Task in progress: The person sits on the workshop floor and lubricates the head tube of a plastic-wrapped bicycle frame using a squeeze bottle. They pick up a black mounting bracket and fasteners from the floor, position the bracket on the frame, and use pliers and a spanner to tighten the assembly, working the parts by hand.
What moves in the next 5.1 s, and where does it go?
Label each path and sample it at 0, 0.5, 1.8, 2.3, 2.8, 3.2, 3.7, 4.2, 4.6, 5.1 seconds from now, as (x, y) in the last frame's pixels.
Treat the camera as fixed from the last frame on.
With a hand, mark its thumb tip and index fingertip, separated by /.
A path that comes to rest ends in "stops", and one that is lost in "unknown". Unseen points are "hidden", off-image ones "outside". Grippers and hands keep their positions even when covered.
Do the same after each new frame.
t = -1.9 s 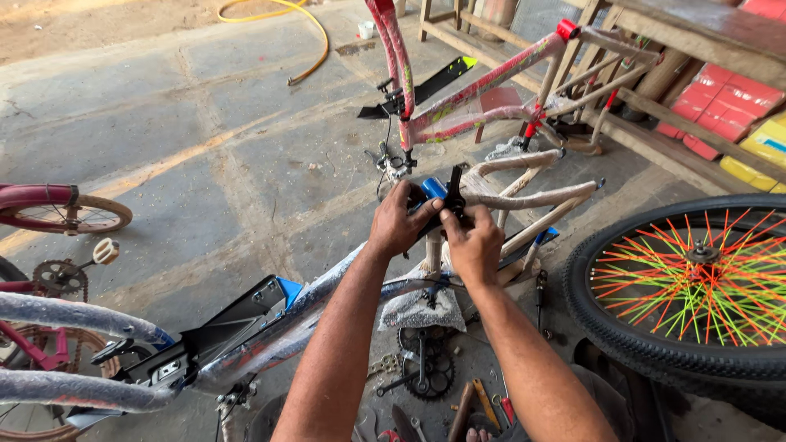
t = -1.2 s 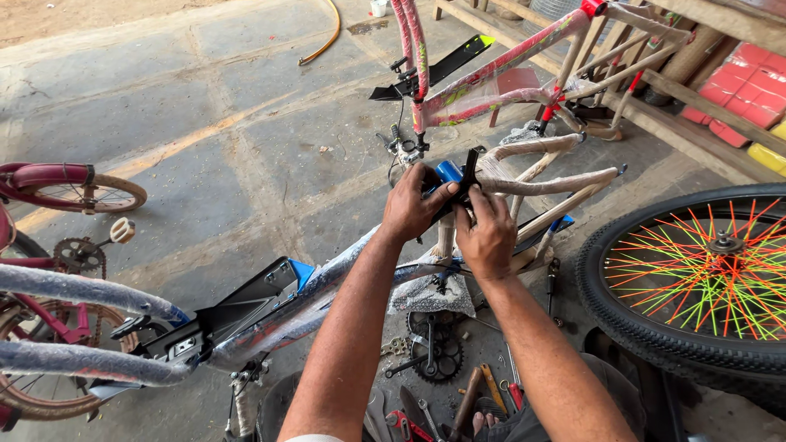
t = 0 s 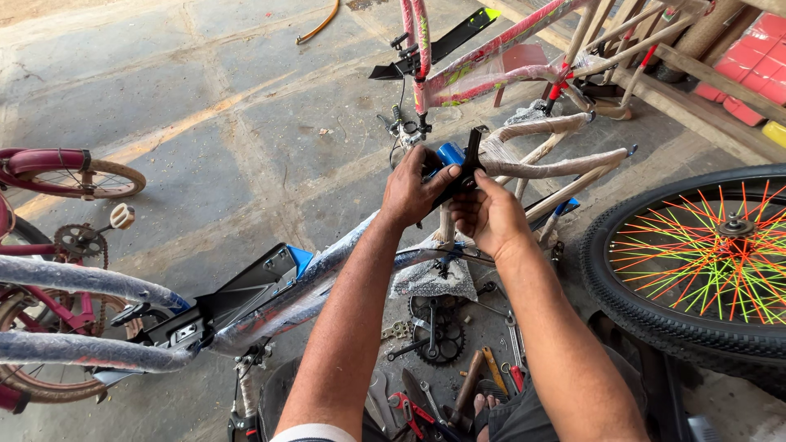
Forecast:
left hand: (458, 171)/(433, 163) (456, 172)/(432, 162) (459, 171)/(431, 165) (457, 170)/(429, 163) (457, 169)/(431, 163) (458, 170)/(432, 164) (458, 169)/(431, 163) (458, 168)/(432, 164) (459, 169)/(432, 163) (453, 190)/(434, 176)
right hand: (481, 170)/(459, 191) (477, 175)/(474, 193) (462, 187)/(482, 182) (461, 174)/(480, 178) (459, 184)/(478, 180) (459, 196)/(479, 172) (461, 187)/(479, 186) (458, 191)/(473, 175) (459, 197)/(464, 177) (458, 183)/(476, 174)

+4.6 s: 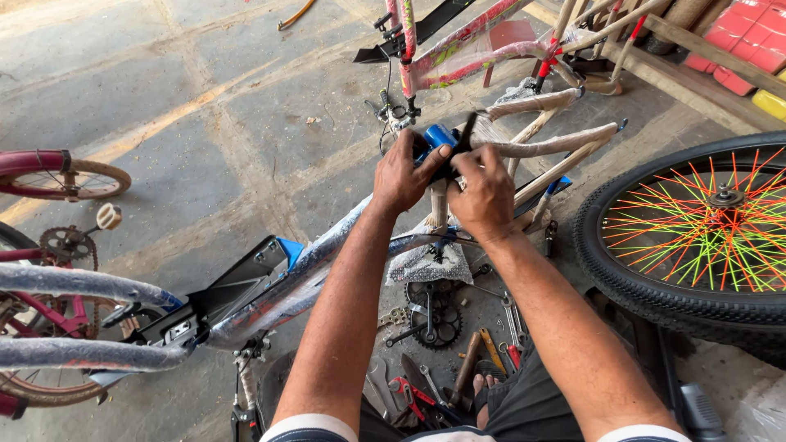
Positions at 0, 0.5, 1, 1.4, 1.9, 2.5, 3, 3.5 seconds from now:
left hand: (447, 151)/(420, 145) (441, 172)/(422, 158) (439, 183)/(427, 174) stops
right hand: (449, 180)/(453, 158) (446, 165)/(464, 154) (448, 165)/(466, 156) (449, 173)/(464, 150) (452, 163)/(467, 163) (448, 169)/(465, 157) stops

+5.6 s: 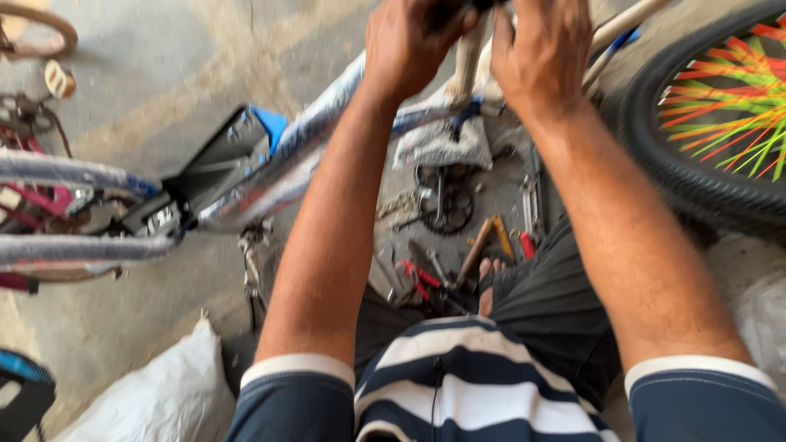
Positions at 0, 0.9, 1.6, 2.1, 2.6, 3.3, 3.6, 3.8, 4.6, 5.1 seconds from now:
black mounting bracket: (464, 7) outside outside (470, 19) outside outside stops
large double open-ended spanner: (389, 273) (389, 273) hidden hidden hidden (484, 137) (479, 119) (467, 126) (490, 119) (493, 137)
right hand: (494, 15)/outside outside (428, 221)/(439, 208) (376, 252)/(379, 242) (368, 214)/(376, 206) (535, 99)/(527, 93) (547, 109)/(527, 115) (556, 113)/(540, 118) (532, 157)/(521, 120) (501, 163)/(497, 161)

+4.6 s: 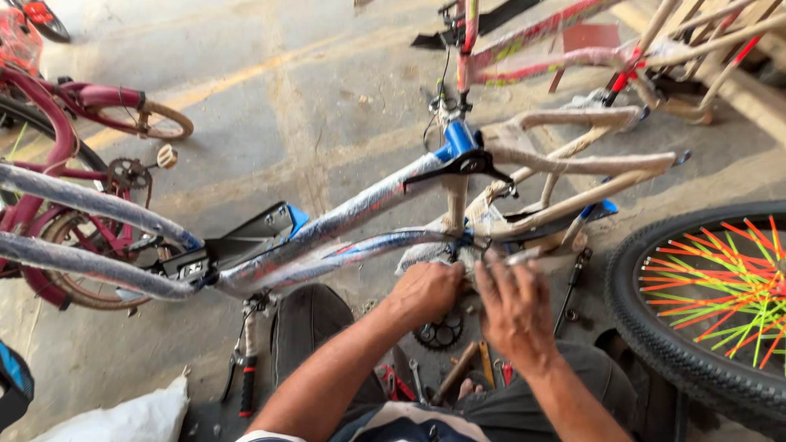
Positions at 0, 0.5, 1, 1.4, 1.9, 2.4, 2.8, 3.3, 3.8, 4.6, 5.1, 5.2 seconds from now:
large double open-ended spanner: (473, 260) (478, 275) (453, 240) (423, 222) (424, 221) (450, 230) (421, 211) (497, 210) (569, 140) (475, 210) (517, 125) (561, 161)
left hand: (465, 287)/(455, 286) (437, 248)/(429, 237) (455, 161)/(455, 117) (454, 153)/(435, 106) (457, 155)/(439, 109) (462, 155)/(441, 107) (460, 155)/(439, 110) stops
right hand: (490, 298)/(481, 267) (478, 298)/(475, 296) (448, 250)/(442, 253) (423, 222)/(409, 230) (425, 224)/(408, 231) (454, 229)/(437, 242) (425, 215)/(404, 223) (488, 218)/(484, 220) (537, 152)/(561, 148) (471, 210)/(464, 214) (536, 140)/(557, 134) (542, 177)/(560, 174)

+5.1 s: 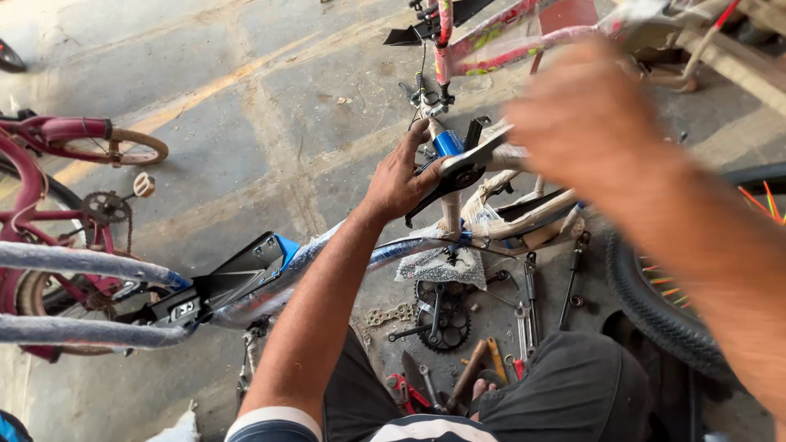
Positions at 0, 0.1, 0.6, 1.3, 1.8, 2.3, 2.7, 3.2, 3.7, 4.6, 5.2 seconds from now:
black mounting bracket: (461, 173) (464, 172) (463, 168) (463, 168) (463, 168) (465, 170) (462, 172) (463, 170) (448, 184) (465, 169) (468, 168)
large double open-ended spanner: (510, 133) (558, 162) (518, 200) (558, 170) (444, 222) (556, 165) (569, 138) (445, 222) (517, 112) (503, 202) (537, 205)
right hand: (530, 143)/(551, 135) (539, 178)/(556, 172) (504, 203)/(513, 202) (538, 185)/(556, 185) (449, 210)/(437, 226) (539, 158)/(537, 155) (543, 152)/(573, 148) (449, 213)/(440, 232) (497, 145)/(524, 120) (489, 196)/(491, 192) (516, 202)/(526, 208)

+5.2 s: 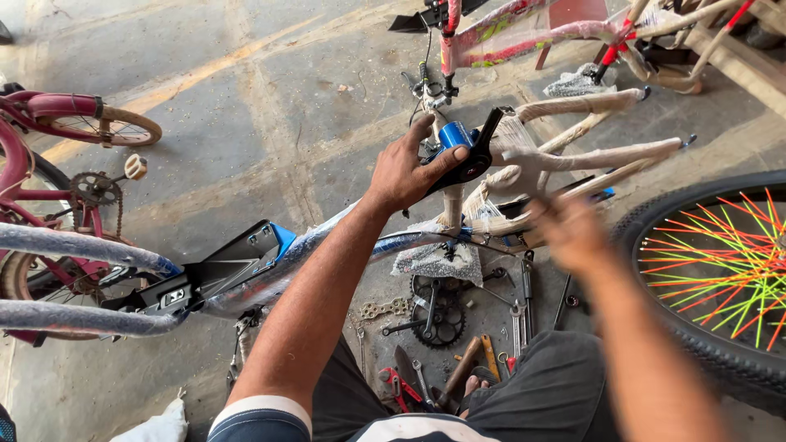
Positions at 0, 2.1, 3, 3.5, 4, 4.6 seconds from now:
large double open-ended spanner: (543, 201) (514, 199) (445, 242) (400, 214) (540, 184) (523, 205)
left hand: (461, 157)/(426, 116) (460, 158)/(422, 110) (422, 190)/(422, 165) (413, 194)/(405, 176) (415, 187)/(414, 172) (423, 190)/(409, 169)
right hand: (521, 198)/(530, 204) (505, 194)/(490, 190) (459, 241)/(445, 249) (424, 208)/(400, 190) (528, 191)/(543, 190) (510, 198)/(512, 207)

